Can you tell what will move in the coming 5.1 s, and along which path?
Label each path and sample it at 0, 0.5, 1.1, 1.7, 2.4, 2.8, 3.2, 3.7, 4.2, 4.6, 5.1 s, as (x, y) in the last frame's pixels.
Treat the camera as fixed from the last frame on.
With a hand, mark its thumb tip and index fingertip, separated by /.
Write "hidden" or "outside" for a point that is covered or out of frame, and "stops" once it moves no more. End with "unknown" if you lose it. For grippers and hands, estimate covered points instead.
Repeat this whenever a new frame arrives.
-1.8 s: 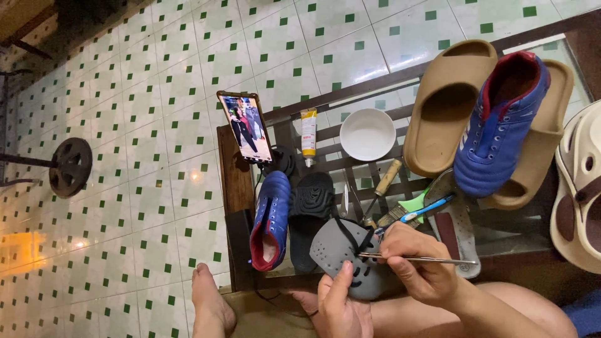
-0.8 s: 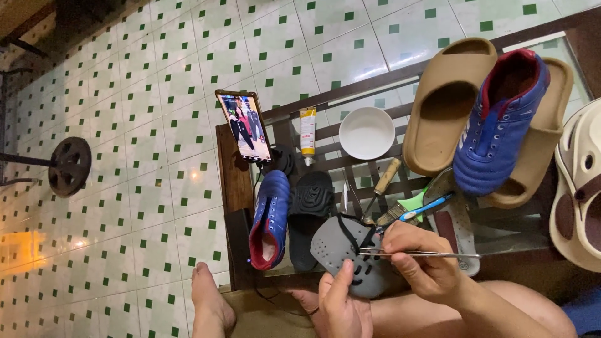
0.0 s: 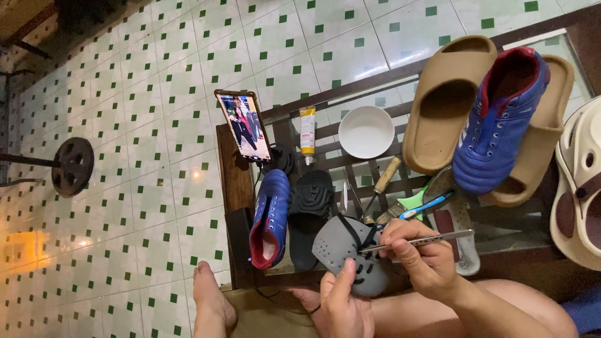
right hand: (395, 245)/(387, 245) (391, 257)/(386, 255) (394, 252)/(387, 246) (391, 252)/(384, 250) (387, 255)/(383, 253) (398, 248)/(390, 246) (392, 247)/(385, 243) (391, 251)/(384, 251) (392, 249)/(387, 244) stops

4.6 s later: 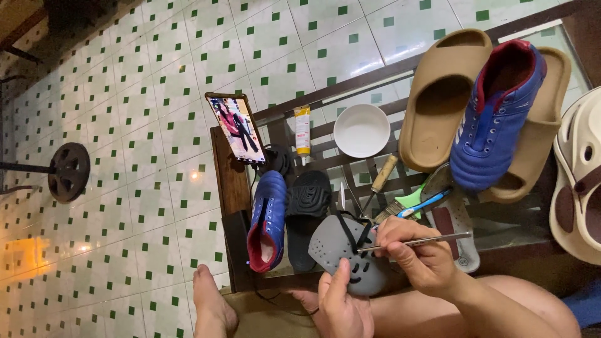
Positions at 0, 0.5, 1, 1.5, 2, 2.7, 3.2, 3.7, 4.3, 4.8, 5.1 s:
left hand: (339, 267)/(349, 260) (339, 268)/(348, 257) (340, 268)/(349, 258) (342, 271)/(349, 274) (340, 269)/(350, 264) (343, 268)/(348, 249) (339, 268)/(349, 259) (339, 267)/(349, 260) (339, 268)/(350, 267) stops

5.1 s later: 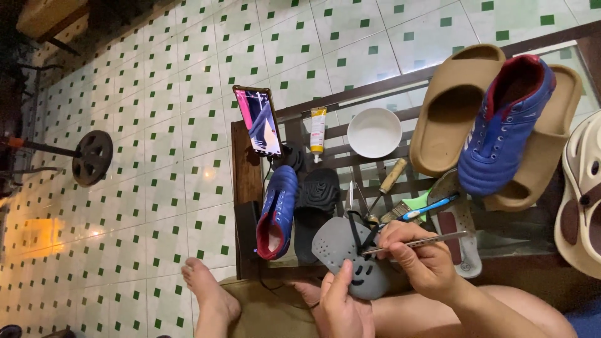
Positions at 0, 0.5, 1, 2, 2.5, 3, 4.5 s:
gray perforated clog upper with black lace: (351, 256) (348, 258) (342, 245) (395, 208) (391, 211) (380, 224) (350, 247)
metal tweezers: (415, 242) (414, 242) (408, 229) (459, 194) (447, 199) (438, 212) (420, 247)
left hand: (343, 269)/(350, 263) (335, 271)/(343, 262) (331, 258)/(344, 244) (303, 157)/(273, 134) (364, 244)/(357, 220) (354, 254)/(353, 221) (348, 261)/(358, 236)
right hand: (392, 248)/(387, 250) (398, 247)/(393, 249) (398, 235)/(389, 242) (452, 193)/(442, 196) (435, 201)/(426, 204) (422, 218)/(414, 222) (391, 252)/(385, 248)

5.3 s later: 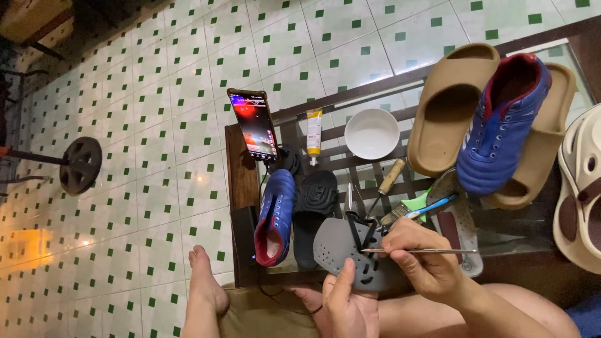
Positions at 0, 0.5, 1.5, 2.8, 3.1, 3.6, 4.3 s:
right hand: (391, 255)/(386, 253) (393, 257)/(389, 255) (403, 253)/(395, 251) (395, 255)/(390, 253) (402, 250)/(395, 250) (400, 249)/(394, 249) (397, 254)/(392, 252)

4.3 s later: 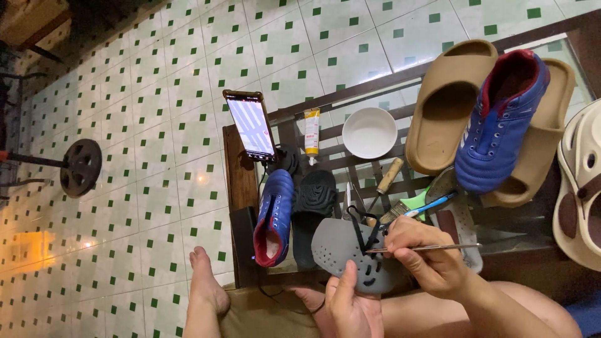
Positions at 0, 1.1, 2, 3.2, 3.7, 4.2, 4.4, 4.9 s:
left hand: (345, 270)/(353, 277) (344, 267)/(353, 261) (344, 267)/(354, 255) (345, 267)/(353, 256) (346, 268)/(354, 265) (348, 265)/(358, 256) (345, 263)/(356, 247) (346, 263)/(357, 250)

